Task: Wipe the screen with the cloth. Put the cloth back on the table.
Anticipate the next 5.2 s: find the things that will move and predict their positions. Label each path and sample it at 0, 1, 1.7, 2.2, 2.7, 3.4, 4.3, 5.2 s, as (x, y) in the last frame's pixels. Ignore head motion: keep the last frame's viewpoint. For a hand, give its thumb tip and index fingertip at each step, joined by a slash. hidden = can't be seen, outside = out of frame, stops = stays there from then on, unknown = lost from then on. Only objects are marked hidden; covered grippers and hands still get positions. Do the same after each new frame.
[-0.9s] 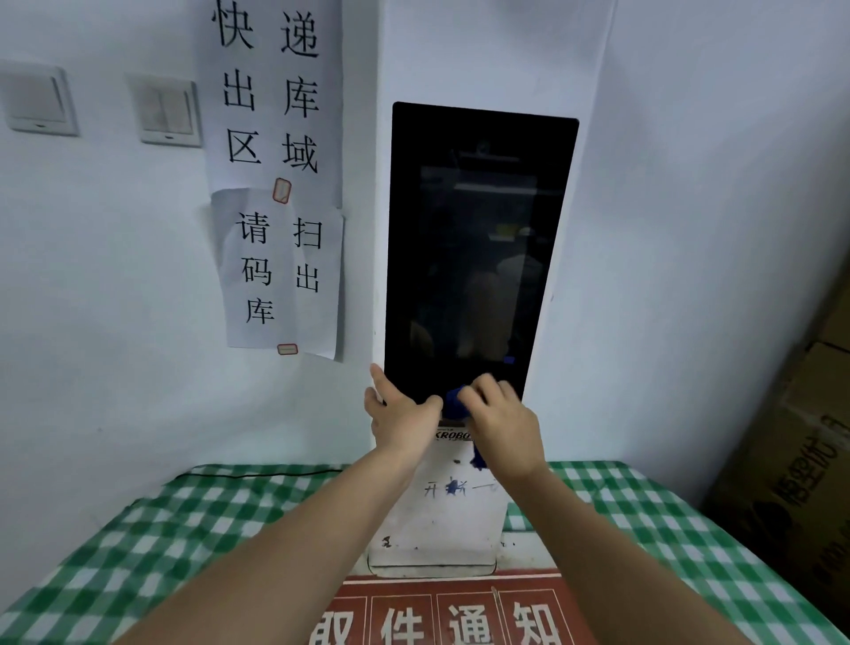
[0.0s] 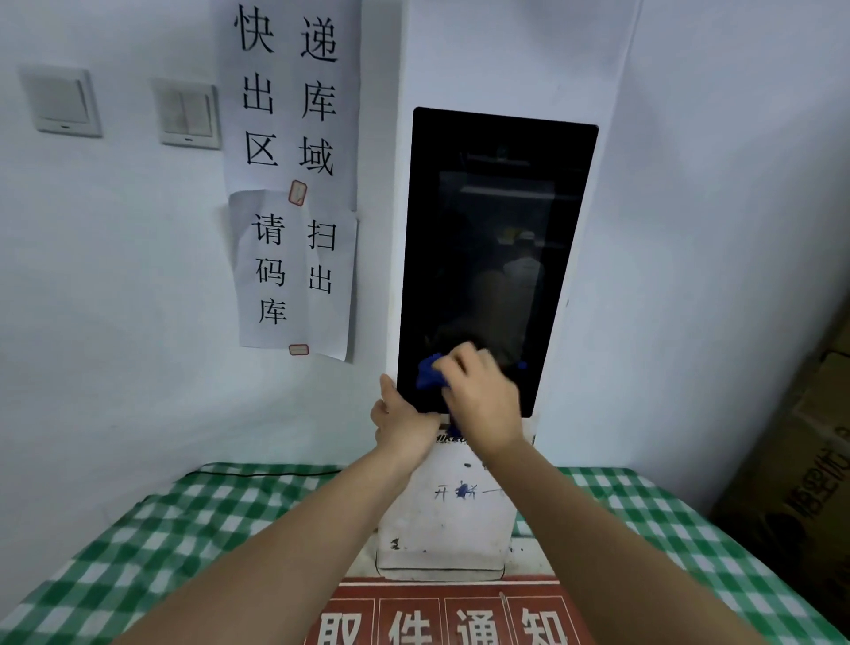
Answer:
blue cloth: (434, 374) (392, 392) (404, 430) (460, 415) (472, 421) (615, 481) (716, 559) (666, 603)
left hand: (432, 414)/(381, 371) (412, 420)/(383, 394) (401, 433)/(354, 400) (438, 382)/(438, 390) (451, 374)/(469, 359) (544, 423)/(555, 423) (646, 505)/(631, 496) (643, 595)/(628, 573)
right hand: (459, 395)/(450, 372) (428, 427)/(409, 393) (449, 477)/(422, 435) (457, 380)/(457, 360) (481, 358)/(474, 350) (615, 438)/(591, 418) (700, 483)/(692, 497) (674, 585)/(651, 568)

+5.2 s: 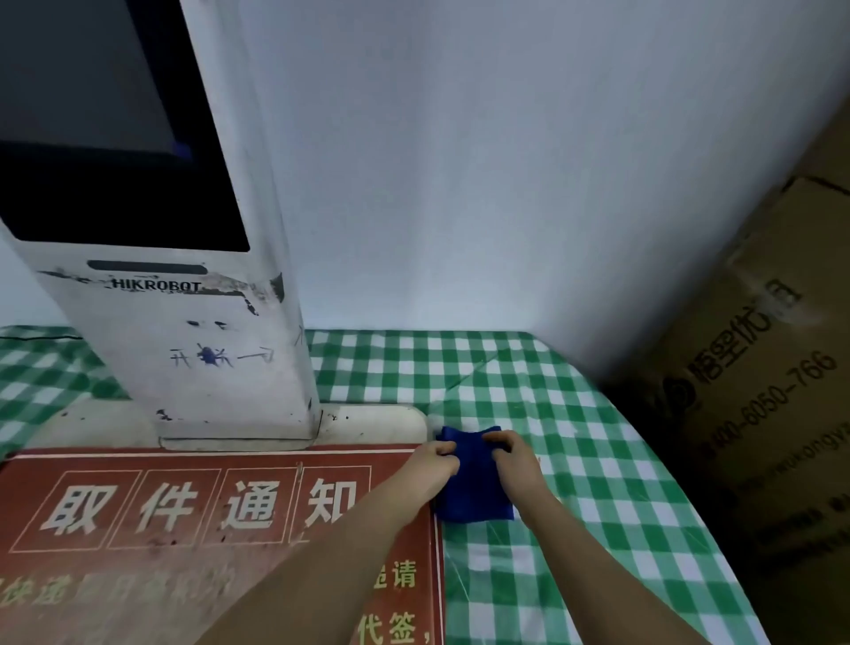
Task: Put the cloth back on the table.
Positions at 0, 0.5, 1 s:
blue cloth: (473, 476) (480, 483) (490, 490)
left hand: (449, 468)/(453, 443) (474, 478)/(458, 450) (439, 452)/(448, 456)

